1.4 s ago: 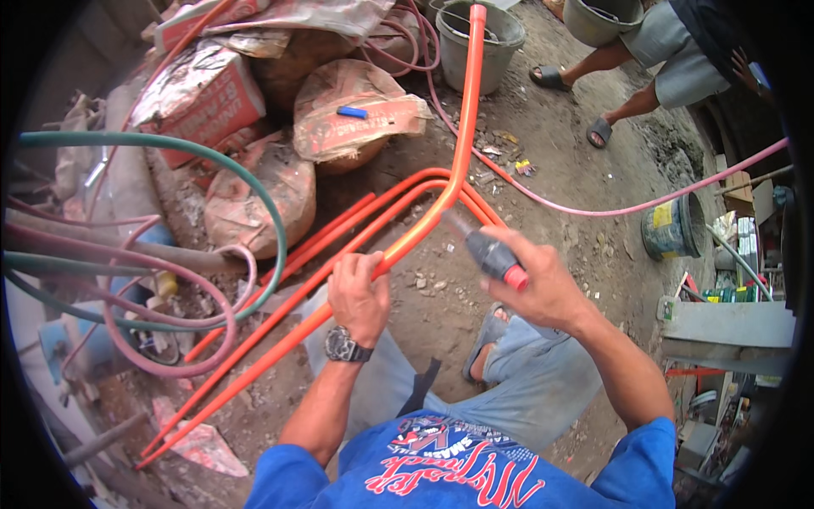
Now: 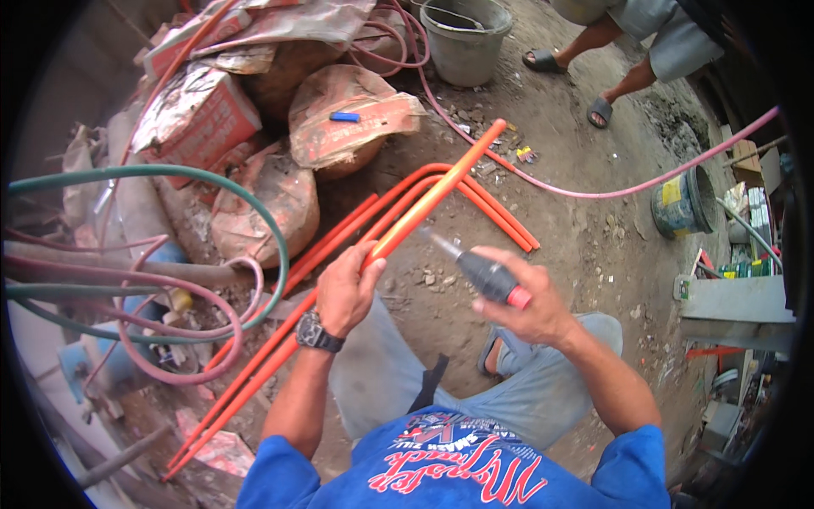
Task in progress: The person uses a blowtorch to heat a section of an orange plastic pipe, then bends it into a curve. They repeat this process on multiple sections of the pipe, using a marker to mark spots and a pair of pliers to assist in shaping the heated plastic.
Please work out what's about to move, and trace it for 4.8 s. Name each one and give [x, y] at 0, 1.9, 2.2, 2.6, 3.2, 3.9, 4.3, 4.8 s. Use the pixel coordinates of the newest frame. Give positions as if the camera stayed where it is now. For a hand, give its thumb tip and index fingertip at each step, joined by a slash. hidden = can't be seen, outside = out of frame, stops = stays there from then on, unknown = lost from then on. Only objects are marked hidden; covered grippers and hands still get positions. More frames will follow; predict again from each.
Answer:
orange plastic pipe: [399, 232] [399, 232] [403, 233] [401, 240] [392, 246] stops
blowtorch with gas canister: [491, 279] [497, 275] [483, 296] [511, 261] [493, 279] [450, 319] [463, 292] [450, 301]
left hand: [379, 262]/[373, 243] [374, 252]/[382, 253] [382, 258]/[385, 254] [385, 270]/[380, 256] stops
right hand: [478, 305]/[478, 250] [471, 307]/[485, 252] [470, 315]/[477, 261] [489, 296]/[498, 241] [469, 313]/[477, 261] [453, 331]/[449, 282] [458, 312]/[459, 257] [454, 315]/[450, 264]

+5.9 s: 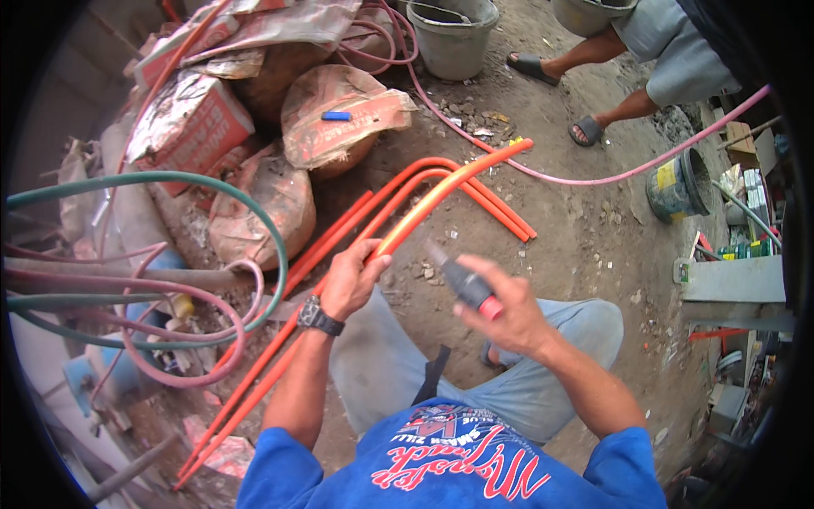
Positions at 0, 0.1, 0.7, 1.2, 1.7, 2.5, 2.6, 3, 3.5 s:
orange plastic pipe: [398, 235] [400, 236] [429, 228] [434, 212] [435, 230] [429, 238] [424, 248] [435, 260] [439, 265]
blowtorch with gas canister: [471, 288] [463, 301] [548, 286] [552, 293] [543, 268] [550, 258] [548, 261] [565, 233] [570, 215]
left hand: [388, 260]/[383, 248] [388, 258]/[386, 249] [422, 244]/[414, 241] [433, 229]/[419, 220] [428, 250]/[417, 240] [432, 267]/[415, 244] [434, 269]/[416, 247] [442, 278]/[423, 264] [448, 283]/[429, 266]
right hand: [462, 309]/[466, 260] [459, 315]/[464, 266] [541, 259]/[549, 229] [546, 264]/[554, 235] [524, 232]/[520, 219] [526, 228]/[519, 219] [525, 230]/[516, 220] [530, 214]/[525, 207] [522, 190]/[521, 188]

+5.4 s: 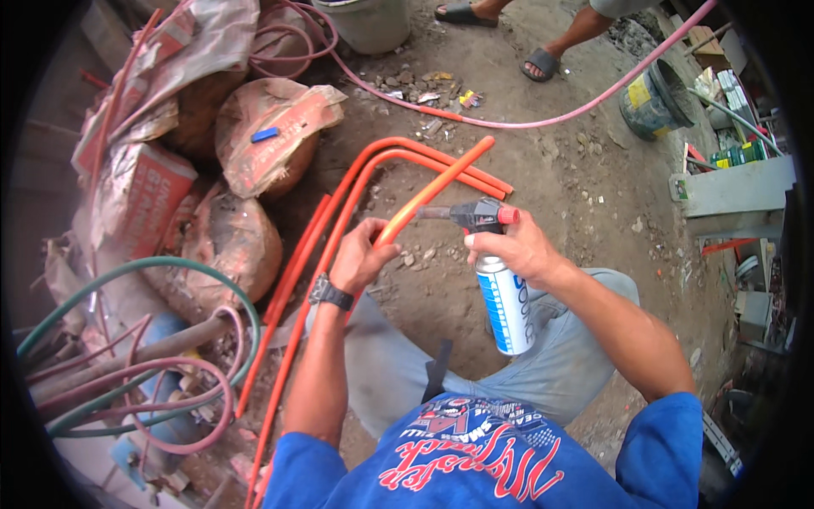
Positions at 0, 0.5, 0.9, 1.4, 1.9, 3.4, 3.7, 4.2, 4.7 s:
orange plastic pipe: [396, 225] [398, 225] [396, 224] [399, 230] [395, 266] [408, 275] stops
blowtorch with gas canister: [497, 280] [510, 260] [504, 275] [525, 243] [543, 175] [522, 130] [527, 134] [535, 135] [543, 164]
left hand: [398, 249]/[388, 232] [398, 247]/[391, 232] [404, 250]/[391, 232] [408, 256]/[393, 236] [411, 291]/[398, 276] [424, 308]/[390, 281] stops
right hand: [478, 223]/[478, 222] [488, 215]/[488, 207] [481, 227]/[478, 220] [500, 201]/[497, 195] [487, 157]/[489, 156] [445, 137]/[457, 132] [444, 147]/[456, 139] [461, 127]/[471, 120] [475, 148]/[477, 142]

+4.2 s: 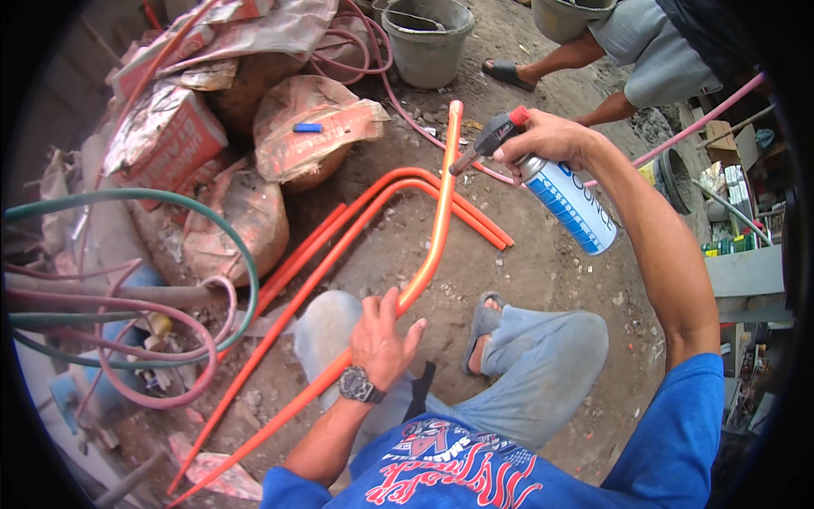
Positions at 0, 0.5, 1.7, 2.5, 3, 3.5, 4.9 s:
orange plastic pipe: [415, 289] [411, 289] [380, 273] [386, 270] [389, 274] [388, 297] [388, 297]
blowtorch with gas canister: [555, 191] [557, 214] [504, 314] [482, 340] [492, 332] [370, 163] [300, 196]
left hand: [419, 325]/[394, 291] [418, 324]/[394, 290] [379, 293]/[369, 283] [379, 286]/[384, 292] [387, 294]/[382, 273] [415, 216]/[371, 146] [311, 195]/[280, 204]
right hand: [498, 171]/[505, 168] [505, 190]/[505, 187] [509, 263]/[505, 265] [471, 308]/[481, 287] [495, 300]/[512, 267] [357, 123]/[384, 82] [634, 295]/[505, 366]

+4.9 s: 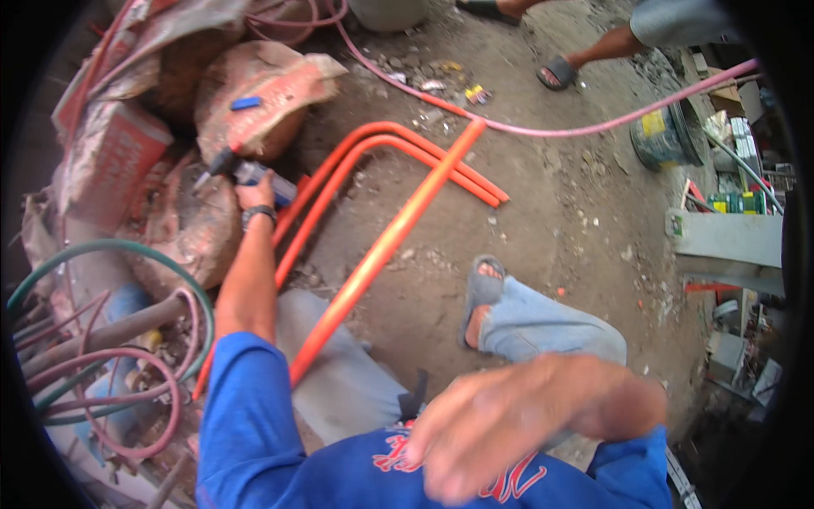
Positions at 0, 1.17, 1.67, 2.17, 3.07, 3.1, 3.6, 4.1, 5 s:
orange plastic pipe: [361, 277] [359, 246] [361, 247] [369, 243] [377, 244] [378, 244] [376, 242] [405, 235] [397, 245]
left hand: [267, 173]/[238, 188] [365, 268]/[352, 253] [372, 271]/[362, 266] [376, 264]/[367, 266] [379, 264]/[372, 267] [379, 264]/[373, 267] [379, 262]/[372, 267] [408, 240]/[388, 253] [412, 252]/[391, 260]
right hand: [678, 387]/[463, 480] [379, 255]/[369, 237] [412, 236]/[410, 215] [452, 232]/[459, 233] [462, 252]/[468, 257] [462, 253]/[469, 258] [459, 251]/[465, 251] [460, 249]/[462, 247] [460, 265]/[465, 265]

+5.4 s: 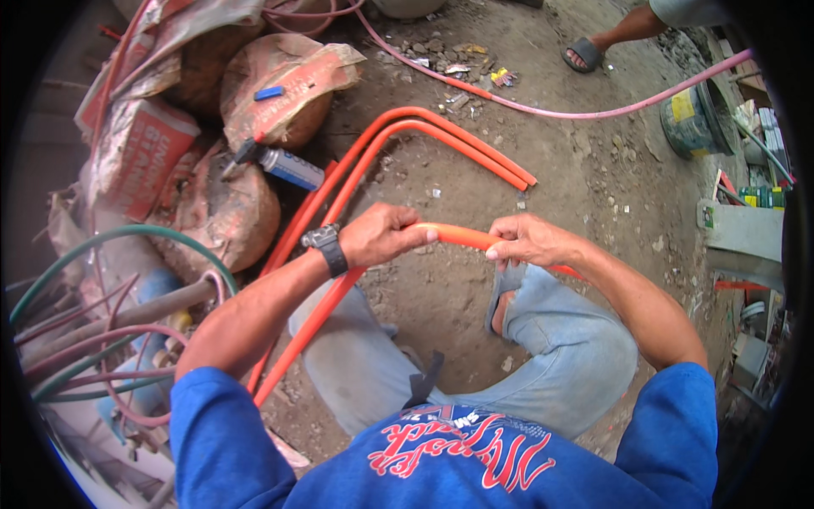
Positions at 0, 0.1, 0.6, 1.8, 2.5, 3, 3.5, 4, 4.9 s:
orange plastic pipe: [430, 230] [431, 231] [432, 230] [412, 225] [432, 227] [420, 223] [423, 223] [412, 224] [401, 219]
left hand: [436, 237]/[419, 244] [436, 238]/[419, 245] [434, 234]/[415, 249] [402, 235]/[386, 218] [431, 232]/[417, 231] [433, 230]/[419, 228] [432, 228]/[421, 229] [427, 245]/[415, 224] [378, 194]/[376, 222]
right hand: [487, 254]/[492, 255] [487, 255]/[492, 256] [482, 253]/[487, 257] [480, 239]/[488, 243] [473, 242]/[473, 242] [439, 233]/[448, 245] [441, 234]/[449, 246] [443, 237]/[448, 194] [517, 251]/[515, 245]

